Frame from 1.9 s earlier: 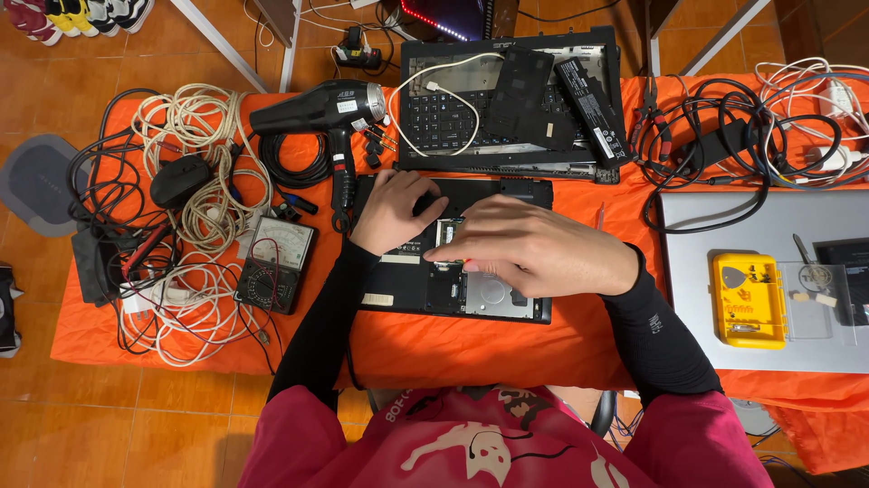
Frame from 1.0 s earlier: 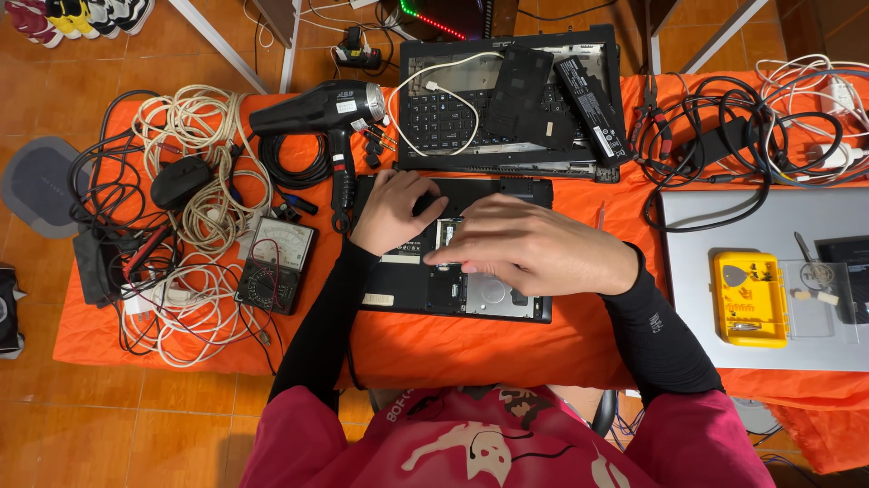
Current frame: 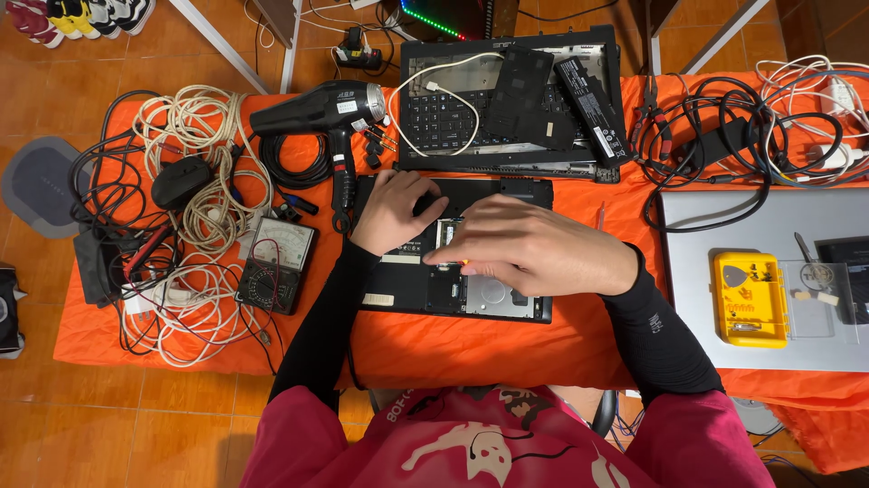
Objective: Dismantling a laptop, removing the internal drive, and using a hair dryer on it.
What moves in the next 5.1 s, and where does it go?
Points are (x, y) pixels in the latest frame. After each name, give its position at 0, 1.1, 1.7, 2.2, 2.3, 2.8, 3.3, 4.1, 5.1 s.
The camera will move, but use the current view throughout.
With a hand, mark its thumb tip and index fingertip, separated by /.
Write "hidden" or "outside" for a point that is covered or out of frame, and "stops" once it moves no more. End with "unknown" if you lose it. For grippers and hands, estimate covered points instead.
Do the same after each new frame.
long screwdriver with yellow and red handle: (462, 263) (464, 264) (465, 267) (461, 271) (463, 265) (463, 265) (462, 264) (471, 262) (489, 262)
left hand: (444, 204)/(433, 196) (444, 204)/(434, 198) (444, 205)/(433, 198) (443, 206)/(433, 199) (443, 205)/(433, 199) (443, 205)/(433, 199) (443, 204)/(433, 198) (446, 205)/(435, 193) (440, 315)/(466, 224)
right hand: (468, 281)/(431, 263) (472, 281)/(433, 264) (465, 294)/(434, 266) (470, 288)/(436, 269) (470, 283)/(433, 265) (469, 284)/(433, 266) (470, 283)/(433, 265) (474, 273)/(454, 250) (496, 263)/(495, 235)

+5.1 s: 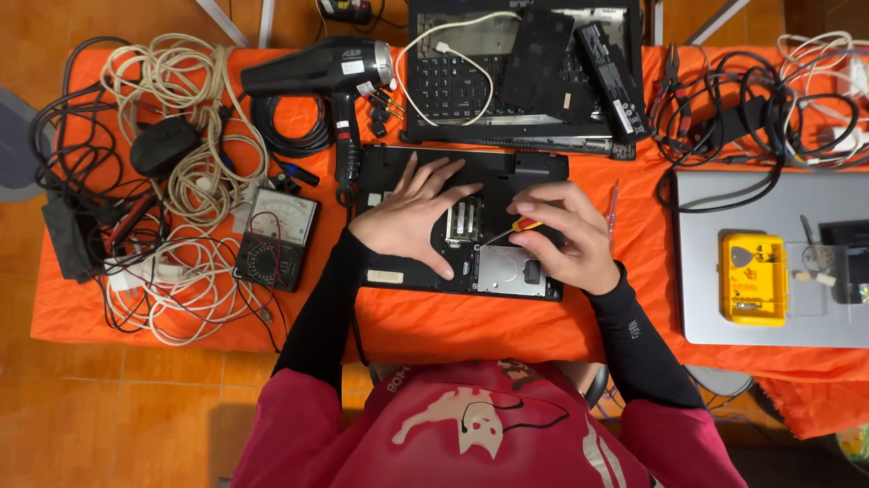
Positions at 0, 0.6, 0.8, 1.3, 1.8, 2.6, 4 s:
long screwdriver with yellow and red handle: (511, 230) (508, 218) (510, 220) (503, 222) (508, 222) (508, 221) (709, 222)
left hand: (447, 281)/(477, 188) (439, 288)/(476, 188) (439, 281)/(477, 191) (435, 284)/(473, 188) (433, 284)/(472, 189) (430, 282)/(470, 186) (447, 252)/(477, 171)
right hand: (516, 231)/(520, 203) (520, 220)/(530, 183) (522, 216)/(538, 178) (515, 220)/(522, 189) (521, 218)/(526, 183) (523, 220)/(525, 193) (762, 236)/(805, 230)

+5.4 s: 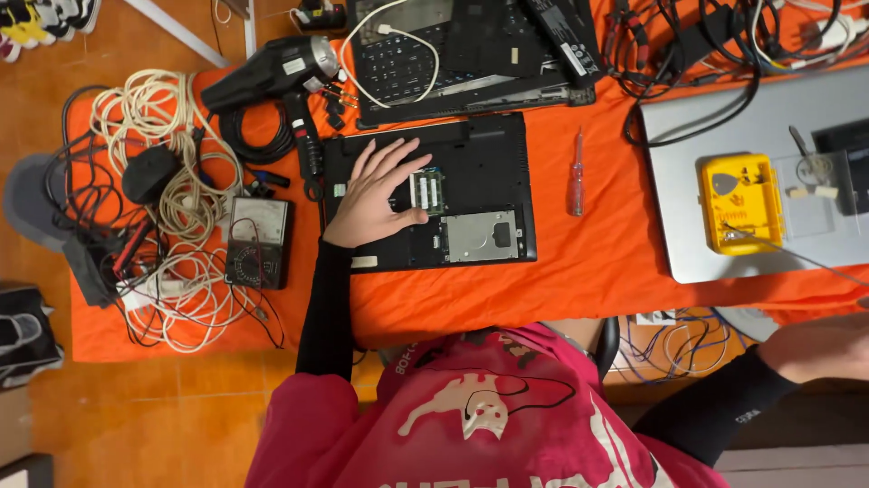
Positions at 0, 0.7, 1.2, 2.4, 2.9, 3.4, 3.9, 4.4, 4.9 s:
long screwdriver with yellow and red handle: (821, 266) (844, 272) outside (752, 239) (658, 190) (625, 169) (612, 156) (596, 157) (596, 157)
small translucent red tester screwdriver: (577, 176) (577, 176) (577, 176) (577, 176) (577, 176) (577, 176) (576, 159) (566, 182) (556, 204)
left hand: (432, 221)/(428, 159) (434, 230)/(434, 167) (444, 224)/(435, 166) (414, 192)/(403, 161) (421, 190)/(409, 156) (427, 177)/(426, 144) (434, 175)/(434, 147) (454, 207)/(442, 173) (504, 241)/(483, 193)
right hand: outside/(863, 308) outside outside (833, 277)/(811, 283) (683, 220)/(690, 231) (630, 207)/(627, 198) (582, 173)/(599, 173) (584, 198)/(586, 186) (565, 215)/(571, 206)

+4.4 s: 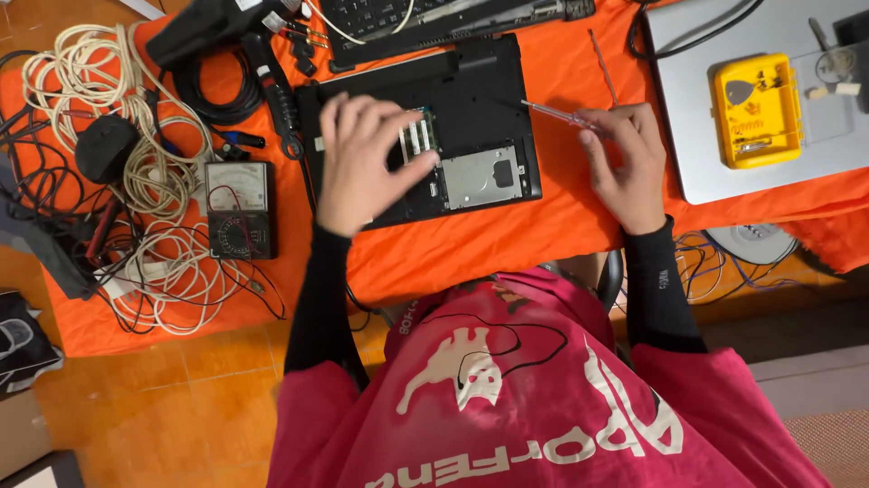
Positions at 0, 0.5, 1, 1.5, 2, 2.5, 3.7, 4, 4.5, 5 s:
small translucent red tester screwdriver: (565, 118) (555, 146) (547, 146) (549, 148) (549, 146) (549, 144) (542, 146) (540, 144) (564, 106) (558, 119)
laptop drive in silver metal caddy: (482, 178) (482, 178) (482, 178) (482, 178) (469, 165) (463, 167) (461, 173) (460, 174) (454, 180) (419, 149)
left hand: (435, 158)/(417, 118) (495, 191)/(467, 138) (497, 190)/(468, 137) (498, 193)/(469, 138) (498, 193)/(468, 138) (497, 195)/(466, 134) (486, 200)/(461, 129) (482, 201)/(461, 133) (479, 217)/(459, 141) (435, 208)/(445, 124)
right hand: (583, 133)/(586, 117) (562, 155)/(569, 144) (564, 149)/(566, 142) (562, 148)/(566, 142) (563, 144)/(566, 140) (569, 142)/(568, 138) (555, 145)/(558, 139) (556, 143)/(561, 136) (580, 121)/(583, 100) (570, 130)/(572, 111)

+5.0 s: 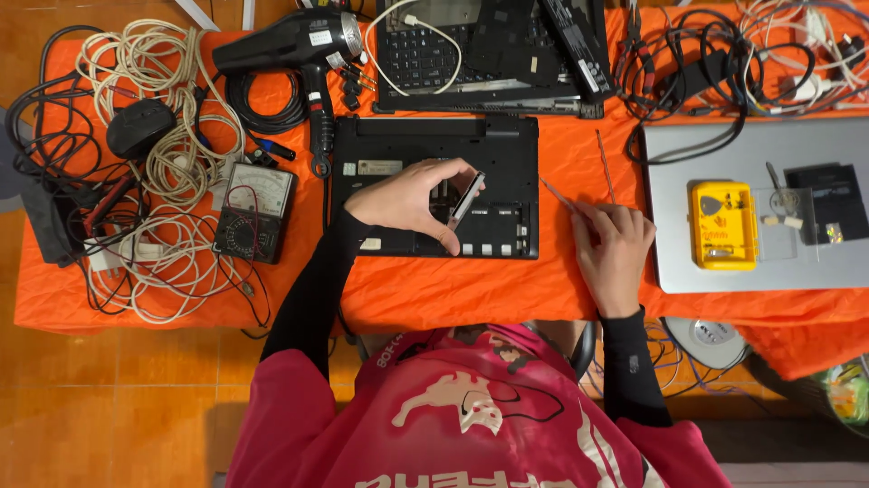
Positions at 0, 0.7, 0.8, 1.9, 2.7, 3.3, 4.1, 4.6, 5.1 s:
small translucent red tester screwdriver: (569, 206) (588, 243) stops
laptop drive in silver metal caddy: (466, 199) (442, 192) (444, 186) (467, 179) (482, 214) (471, 219) (468, 218) (461, 217) (458, 223)
left hand: (456, 255)/(478, 188) (437, 252)/(455, 173) (438, 246)/(451, 162) (476, 212)/(436, 141) (458, 196)/(488, 170) (447, 184)/(493, 172) (443, 181)/(483, 163) (437, 180)/(479, 172) (437, 186)/(473, 174)
right hand: (577, 217)/(581, 203) (503, 186)/(501, 172) (502, 188)/(504, 168) (508, 177)/(489, 172) (511, 188)/(504, 184) (501, 190)/(494, 191) (492, 184)/(486, 188) (485, 181)/(486, 193) (482, 185)/(482, 199)

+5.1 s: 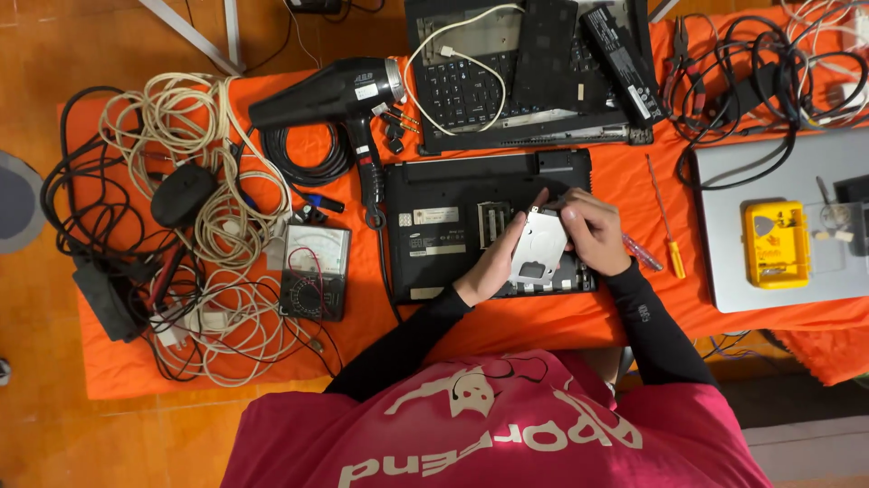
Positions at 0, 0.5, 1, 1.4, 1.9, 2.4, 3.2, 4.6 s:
laptop drive in silver metal caddy: (539, 245) (545, 243) (542, 228) stops
left hand: (517, 212)/(543, 191) (530, 209)/(552, 175) (537, 197)/(550, 164) (547, 202)/(547, 154) (555, 201)/(560, 154) (551, 199)/(568, 165) (553, 197)/(577, 168) (561, 245)/(565, 190)
right hand: (563, 207)/(559, 219) (582, 199)/(579, 175) (566, 195)/(551, 187) (567, 195)/(548, 185) (570, 192)/(556, 190) (572, 192)/(554, 192) (575, 191)/(555, 194) (557, 208)/(560, 207)

